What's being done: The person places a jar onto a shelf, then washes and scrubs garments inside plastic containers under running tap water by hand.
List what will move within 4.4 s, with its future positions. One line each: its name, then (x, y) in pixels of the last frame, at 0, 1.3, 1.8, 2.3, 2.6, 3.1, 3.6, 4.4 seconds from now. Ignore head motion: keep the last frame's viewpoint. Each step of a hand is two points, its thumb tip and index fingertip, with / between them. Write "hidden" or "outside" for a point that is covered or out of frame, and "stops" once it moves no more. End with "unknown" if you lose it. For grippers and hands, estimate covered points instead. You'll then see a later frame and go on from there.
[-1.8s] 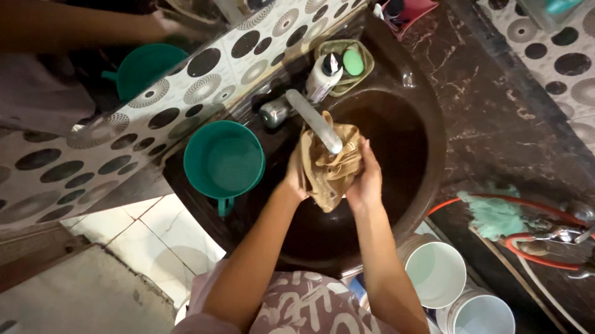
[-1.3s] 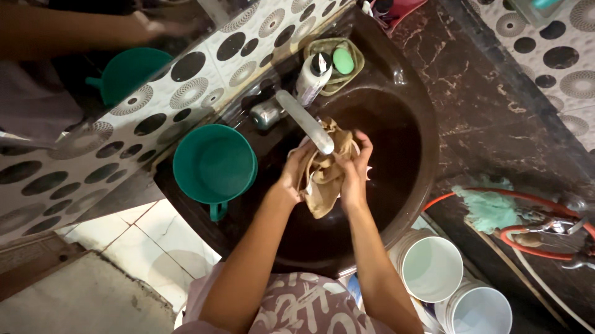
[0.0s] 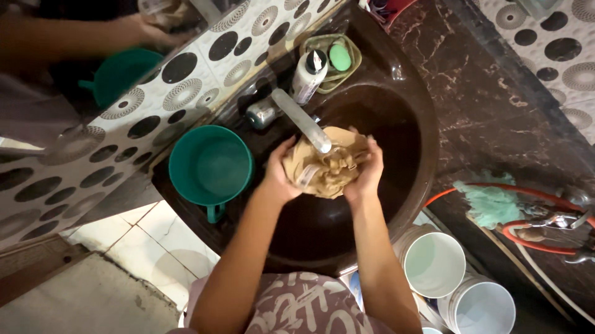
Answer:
beige garment: (327, 165) (288, 192) (191, 191) (217, 193) (213, 191) (206, 167) stops
pink plastic jug: (295, 196) (295, 196) (295, 196) (295, 196) (295, 196) (317, 167) (320, 165) (292, 199)
dark garment with red patches: hidden hidden (288, 200) (288, 200) (288, 200) (309, 168) (314, 175) hidden
left hand: (296, 140)/(316, 139) (260, 184)/(281, 183) (191, 200)/(172, 204) (194, 174)/(198, 171) (191, 173)/(196, 173) (294, 175)/(296, 175) (301, 171)/(302, 181) (336, 195)/(334, 196)
right hand: (370, 140)/(352, 131) (296, 174)/(287, 153) (206, 177)/(194, 161) (211, 179)/(218, 171) (215, 189)/(221, 183) (309, 186)/(300, 150) (304, 179)/(306, 157) (298, 200)/(296, 185)

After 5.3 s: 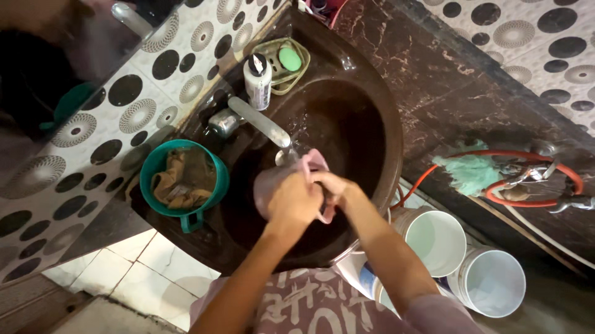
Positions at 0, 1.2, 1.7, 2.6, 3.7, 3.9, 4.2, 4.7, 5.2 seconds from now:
pink plastic jug: (292, 189) (295, 155) (292, 160) stops
dark garment with red patches: hidden (278, 171) (275, 166) (298, 172) (295, 167) (292, 169) (297, 169) stops
left hand: (312, 187)/(306, 184) (269, 171)/(259, 177) (231, 123)/(199, 109) (299, 131)/(297, 144) (292, 169)/(287, 160) (294, 159)/(294, 149) (290, 157)/(292, 144) (301, 180)/(292, 155) (296, 160)/(291, 159)
right hand: (305, 178)/(294, 173) (265, 148)/(269, 146) (268, 141)/(270, 142) (329, 168)/(333, 164) (345, 186)/(345, 185) stops

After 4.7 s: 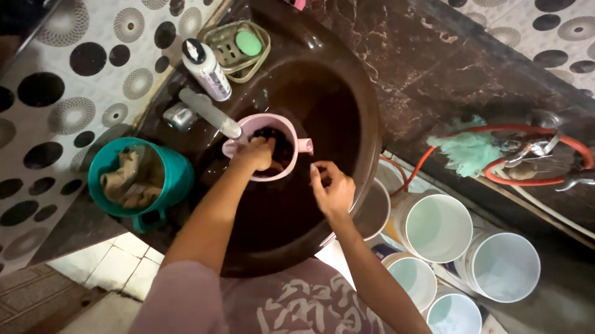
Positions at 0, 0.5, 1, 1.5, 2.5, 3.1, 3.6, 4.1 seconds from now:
dark garment with red patches: (274, 150) (276, 154) (268, 150) (260, 154) (264, 139) (280, 141) (280, 157) (284, 140)
left hand: (280, 165)/(270, 141) (272, 145)/(268, 145) (238, 126)/(242, 128) (193, 109)/(168, 104) (243, 148)/(231, 142) (243, 143)/(234, 145) (240, 143)/(233, 146) (245, 149)/(232, 146)
right hand: (313, 166)/(315, 166) (312, 168)/(315, 170) (312, 168)/(312, 170) (262, 143)/(266, 135) (260, 147)/(260, 126) (253, 159)/(257, 153) (261, 153)/(261, 149) (266, 163)/(264, 163)

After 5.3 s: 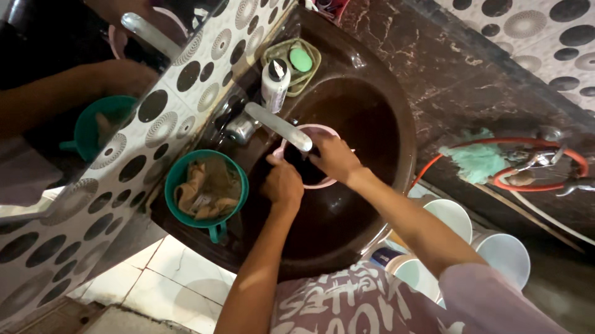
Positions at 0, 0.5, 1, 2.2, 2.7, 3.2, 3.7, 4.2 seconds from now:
dark garment with red patches: (305, 165) (308, 168) (306, 167) (315, 155) (307, 169) (306, 171) (316, 171) (322, 161)
left hand: (287, 162)/(273, 162) (289, 161)/(274, 162) (287, 162)/(274, 162) (288, 166)/(274, 164) (286, 162)/(273, 162) (287, 163)/(273, 164) (299, 172)/(293, 159) (318, 163)/(325, 147)
right hand: (310, 161)/(304, 145) (302, 166)/(295, 144) (306, 162)/(300, 150) (293, 170)/(290, 163) (302, 159)/(297, 145) (302, 160)/(300, 147) (326, 169)/(321, 154) (368, 179)/(369, 174)

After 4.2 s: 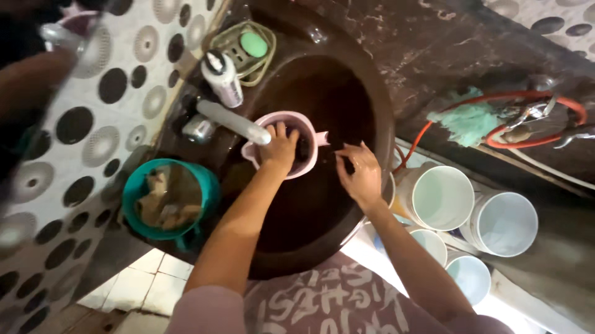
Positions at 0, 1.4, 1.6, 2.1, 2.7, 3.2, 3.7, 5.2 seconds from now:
dark garment with red patches: (294, 147) (284, 155) (281, 152) (286, 154) (281, 150) (283, 151) (284, 156) (281, 148)
left hand: (291, 149)/(296, 132) (271, 153)/(268, 143) (267, 149)/(260, 138) (279, 160)/(273, 136) (278, 159)/(270, 151) (272, 152)/(271, 142) (277, 147)/(279, 138) (279, 166)/(284, 154)
right hand: (337, 158)/(337, 152) (331, 162)/(334, 161) (331, 163)/(334, 162) (331, 163)/(335, 162) (331, 162)/(335, 163) (330, 163)/(334, 163) (334, 164)/(337, 166) (334, 163)/(338, 167)

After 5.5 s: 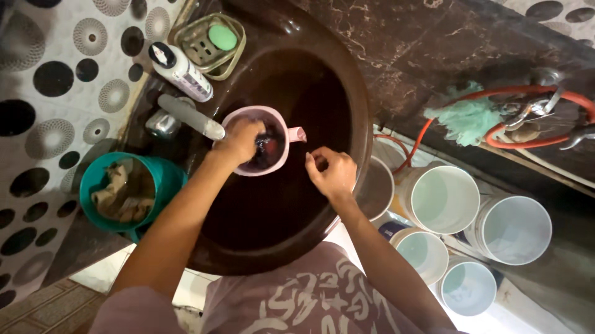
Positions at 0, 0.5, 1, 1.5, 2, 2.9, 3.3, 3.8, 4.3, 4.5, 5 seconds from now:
dark garment with red patches: (263, 148) (266, 148) (263, 145) (268, 149) (266, 145) (251, 142) stops
chrome tap knob: (163, 123) (163, 123) (163, 123) (163, 123) (163, 123) (163, 123) (166, 126) (176, 117) (166, 122) (172, 123) (165, 124)
left hand: (253, 145)/(261, 132) (270, 151)/(263, 137) (263, 151)/(250, 134) (265, 155)/(268, 123) (272, 151)/(273, 139) (201, 161)/(213, 153) (194, 174)/(206, 163) (211, 175)/(223, 169) (217, 178)/(228, 171) (217, 179)/(229, 173) (229, 171)/(234, 168)
right hand: (308, 154)/(313, 158) (309, 155)/(314, 159) (311, 157)/(316, 161) (310, 157)/(315, 162) (311, 158)/(316, 163) (208, 168)/(205, 160) (154, 107)/(156, 109) (160, 99)/(170, 110) (160, 110)/(165, 113) (157, 104)/(167, 111) (195, 138)/(195, 139)

